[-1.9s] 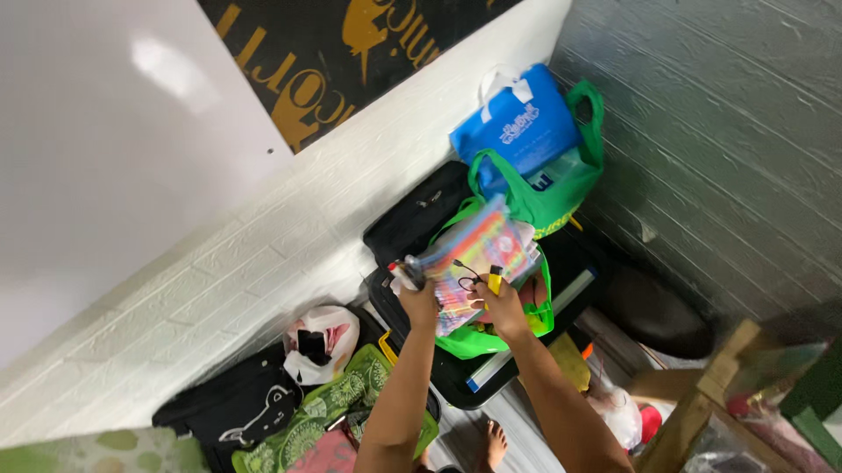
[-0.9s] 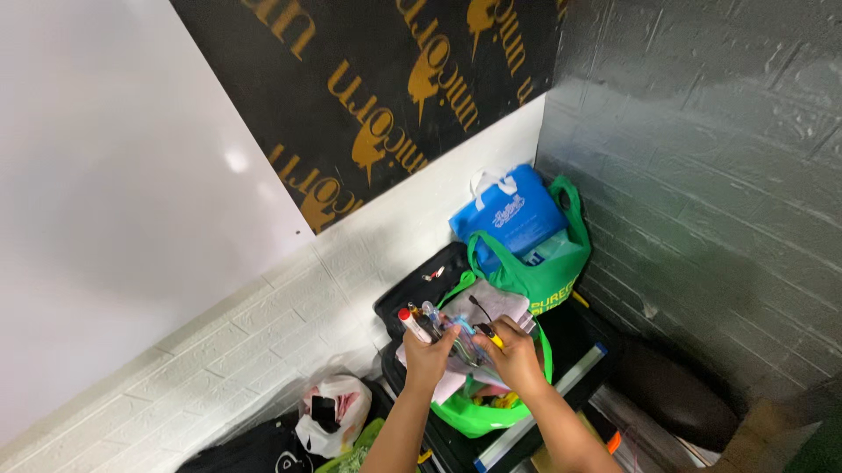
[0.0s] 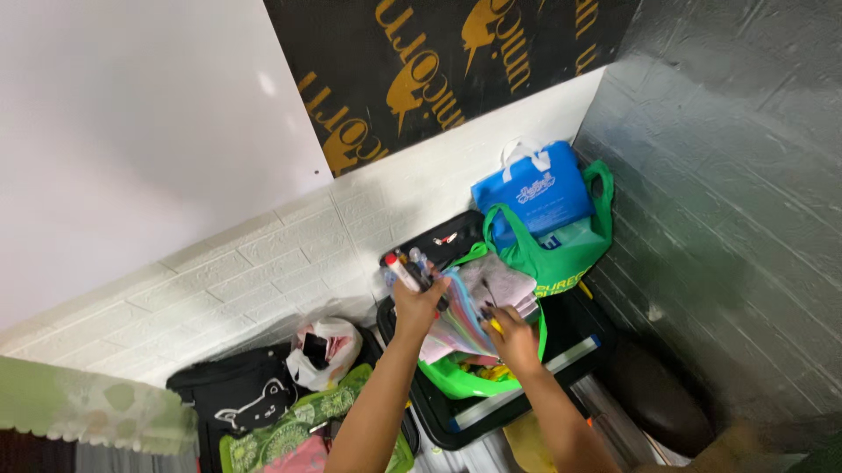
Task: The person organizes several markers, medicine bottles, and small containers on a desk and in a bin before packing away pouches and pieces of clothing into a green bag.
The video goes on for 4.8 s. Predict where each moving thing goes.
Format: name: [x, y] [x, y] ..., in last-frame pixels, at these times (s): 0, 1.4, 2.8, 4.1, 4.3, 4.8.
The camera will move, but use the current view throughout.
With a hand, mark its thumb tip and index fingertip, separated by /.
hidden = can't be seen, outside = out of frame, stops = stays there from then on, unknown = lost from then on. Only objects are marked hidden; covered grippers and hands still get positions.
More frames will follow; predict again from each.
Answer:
clear zip pouch with blue trim and colorful contents: [460, 315] [461, 298] [466, 306] [464, 314] [465, 306] [457, 297]
bunch of markers and pens: [408, 271] [447, 290] [452, 309] [448, 310] [457, 308] hidden
small yellow and black tool: [495, 323] [484, 295] [488, 307] hidden hidden [493, 317]
left hand: [446, 280]/[432, 269] [475, 301]/[469, 292] [447, 322]/[437, 283] [435, 308]/[423, 280] [455, 323]/[453, 300] [470, 320]/[471, 311]
right hand: [486, 320]/[491, 310] [471, 303]/[483, 301] [472, 308]/[467, 309] [492, 363]/[504, 341] [493, 353]/[503, 345] [486, 322]/[490, 315]

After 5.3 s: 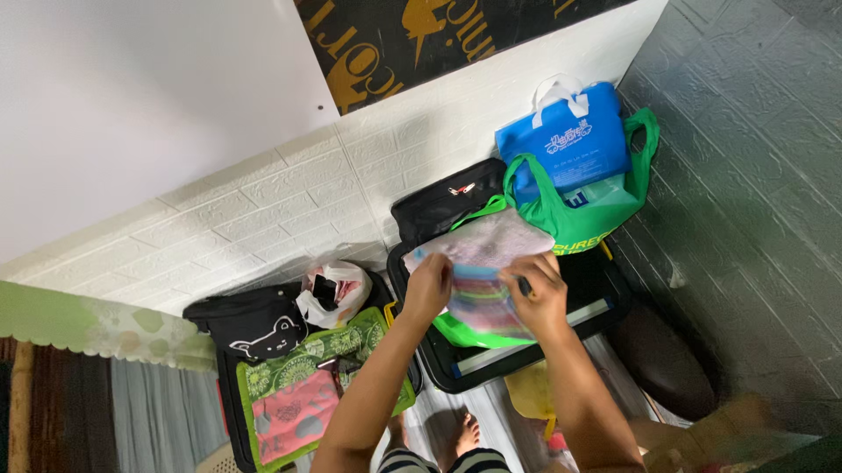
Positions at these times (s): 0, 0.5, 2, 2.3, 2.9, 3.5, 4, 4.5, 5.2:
clear zip pouch with blue trim and colorful contents: [476, 292] [477, 312] [489, 307] [492, 305] [495, 308] [493, 302] stops
small yellow and black tool: [524, 285] [532, 313] [521, 322] [523, 327] [530, 327] [578, 381] outside outside outside
left hand: [448, 271]/[447, 267] [441, 331]/[442, 276] [492, 302]/[484, 294] [494, 299]/[487, 288] [496, 303]/[487, 281] [542, 379]/[559, 368] outside outside outside
right hand: [503, 273]/[508, 272] [508, 299]/[505, 298] [514, 318]/[522, 314] [515, 318]/[519, 321] [521, 316]/[525, 315] [564, 364]/[557, 363] outside outside outside

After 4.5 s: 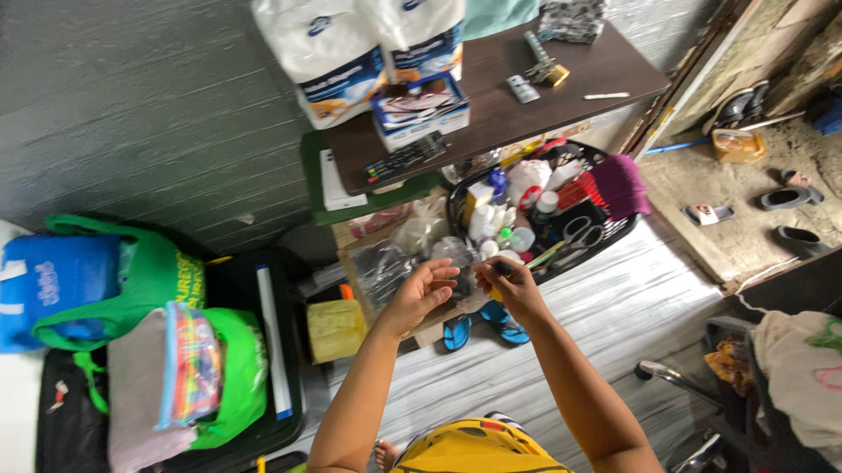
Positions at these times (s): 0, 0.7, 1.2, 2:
small yellow and black tool: [500, 280] [572, 248] [542, 224] [501, 227]
left hand: [448, 291]/[450, 264] [516, 256]/[515, 240] [537, 230]/[534, 212] [499, 231]/[497, 224]
right hand: [486, 268]/[478, 273] [587, 222]/[562, 233] [531, 229]/[530, 227] [505, 232]/[503, 223]

